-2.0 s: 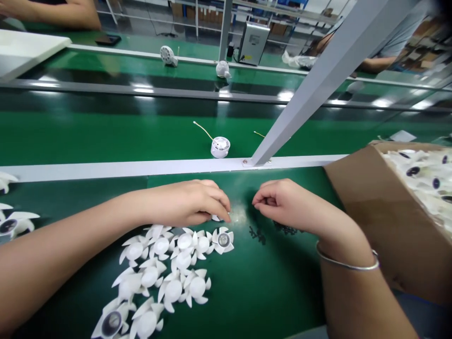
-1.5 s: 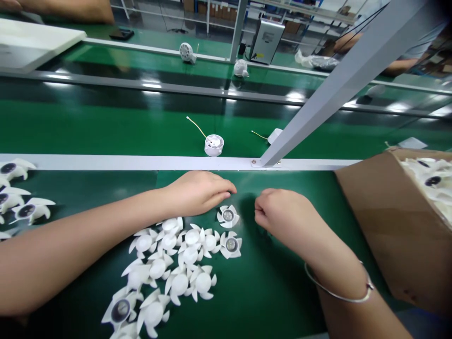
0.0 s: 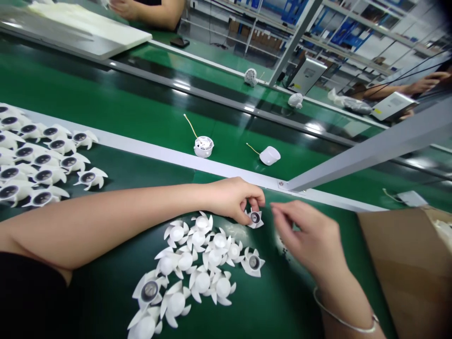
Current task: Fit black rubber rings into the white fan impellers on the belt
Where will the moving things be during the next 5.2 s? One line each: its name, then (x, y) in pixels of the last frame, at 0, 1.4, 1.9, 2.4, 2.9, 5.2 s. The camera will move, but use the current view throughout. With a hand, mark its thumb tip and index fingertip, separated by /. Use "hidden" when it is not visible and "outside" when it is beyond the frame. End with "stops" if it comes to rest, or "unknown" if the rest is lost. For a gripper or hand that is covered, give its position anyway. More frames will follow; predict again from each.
white round fan housing with wire: (269, 155) (254, 203) (242, 152) stops
white round fan housing with wire: (412, 199) (412, 199) (412, 199) (412, 199) hidden (282, 215)
white fan impeller: (253, 262) (253, 262) (255, 266) (256, 223) (254, 214) (253, 216)
left hand: (247, 224)/(262, 210) (263, 200)/(259, 192) (273, 267)/(270, 257) (256, 233)/(268, 228) (252, 224)/(265, 208) (262, 203)/(265, 196)
right hand: (277, 213)/(270, 211) (262, 214)/(256, 205) (285, 207)/(286, 192) (288, 232)/(286, 241) (278, 224)/(283, 227) (291, 231)/(296, 217)

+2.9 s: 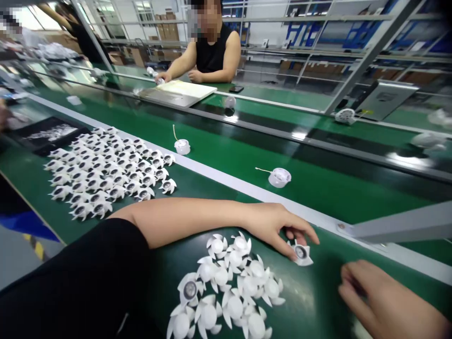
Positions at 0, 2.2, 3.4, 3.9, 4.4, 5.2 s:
white round fan housing with wire: hidden (343, 257) (300, 245) (321, 228) (229, 160) (229, 160)
white fan impeller: (256, 269) (256, 269) hidden hidden hidden (285, 262)
left hand: (298, 261)/(317, 248) (312, 240)/(317, 233) (318, 245)/(300, 236) unknown
right hand: (338, 278)/(347, 286) (357, 289)/(364, 270) (305, 267)/(302, 251) (344, 263)/(343, 225) (376, 263)/(362, 253) (371, 302)/(364, 310)

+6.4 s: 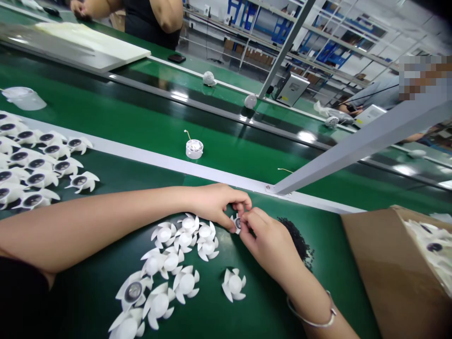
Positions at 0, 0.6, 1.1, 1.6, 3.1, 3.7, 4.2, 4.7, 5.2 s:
white round fan housing with wire: outside outside (285, 170) (266, 226) (99, 125) stops
white fan impeller: (206, 232) (206, 232) (206, 232) (206, 232) (222, 221) (236, 221) (237, 226) stops
left hand: (233, 232)/(251, 213) (235, 234)/(248, 213) (232, 234)/(245, 216) (246, 218)/(249, 205) (216, 239)/(232, 225) (229, 230)/(235, 218) (227, 234)/(242, 216) stops
right hand: (245, 223)/(243, 226) (308, 204)/(305, 202) (287, 177)/(283, 165) (274, 240)/(280, 225) (278, 233)/(276, 239) (271, 231)/(273, 237) (249, 227)/(247, 232) (241, 229)/(239, 233) (255, 230)/(250, 221)

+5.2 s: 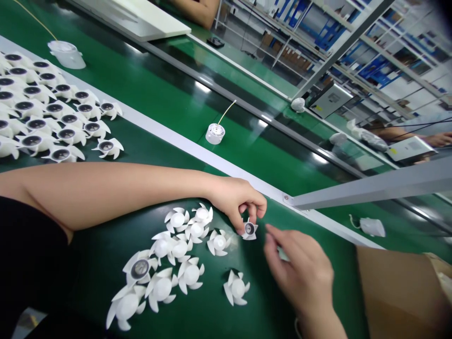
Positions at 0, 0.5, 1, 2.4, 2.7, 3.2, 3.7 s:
white round fan housing with wire: (372, 227) (360, 216) (382, 244) (252, 239) (279, 174) stops
white fan impeller: (219, 242) (219, 242) (219, 242) (218, 243) (227, 238) (252, 216) (250, 229)
left hand: (241, 235)/(258, 220) (240, 235)/(257, 220) (245, 237)/(262, 219) (226, 248)/(228, 221) (223, 252)/(238, 235) (250, 212)/(257, 224) (241, 236)/(260, 224)
right hand: (271, 238)/(268, 228) (345, 215)/(372, 204) (388, 244)/(386, 224) (257, 246)/(255, 236) (296, 227)/(294, 223) (284, 246)/(280, 253) (276, 243)/(277, 250)

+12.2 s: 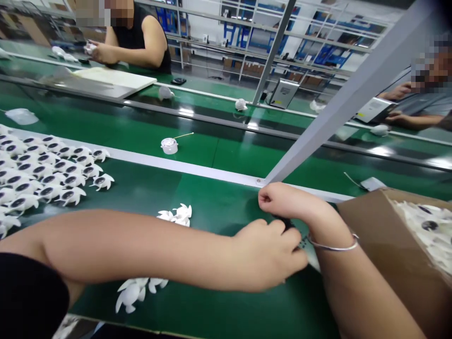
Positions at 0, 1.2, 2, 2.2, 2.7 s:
white fan impeller: hidden (227, 192) (223, 201) (222, 203) (220, 204)
left hand: (282, 274)/(292, 255) (234, 194)/(232, 191) (221, 210)/(232, 198) (221, 212)/(230, 202) (219, 211)/(230, 203)
right hand: (269, 208)/(269, 212) (269, 223)/(271, 226) (260, 216)/(260, 222) (236, 204)/(237, 208) (227, 205)/(233, 210)

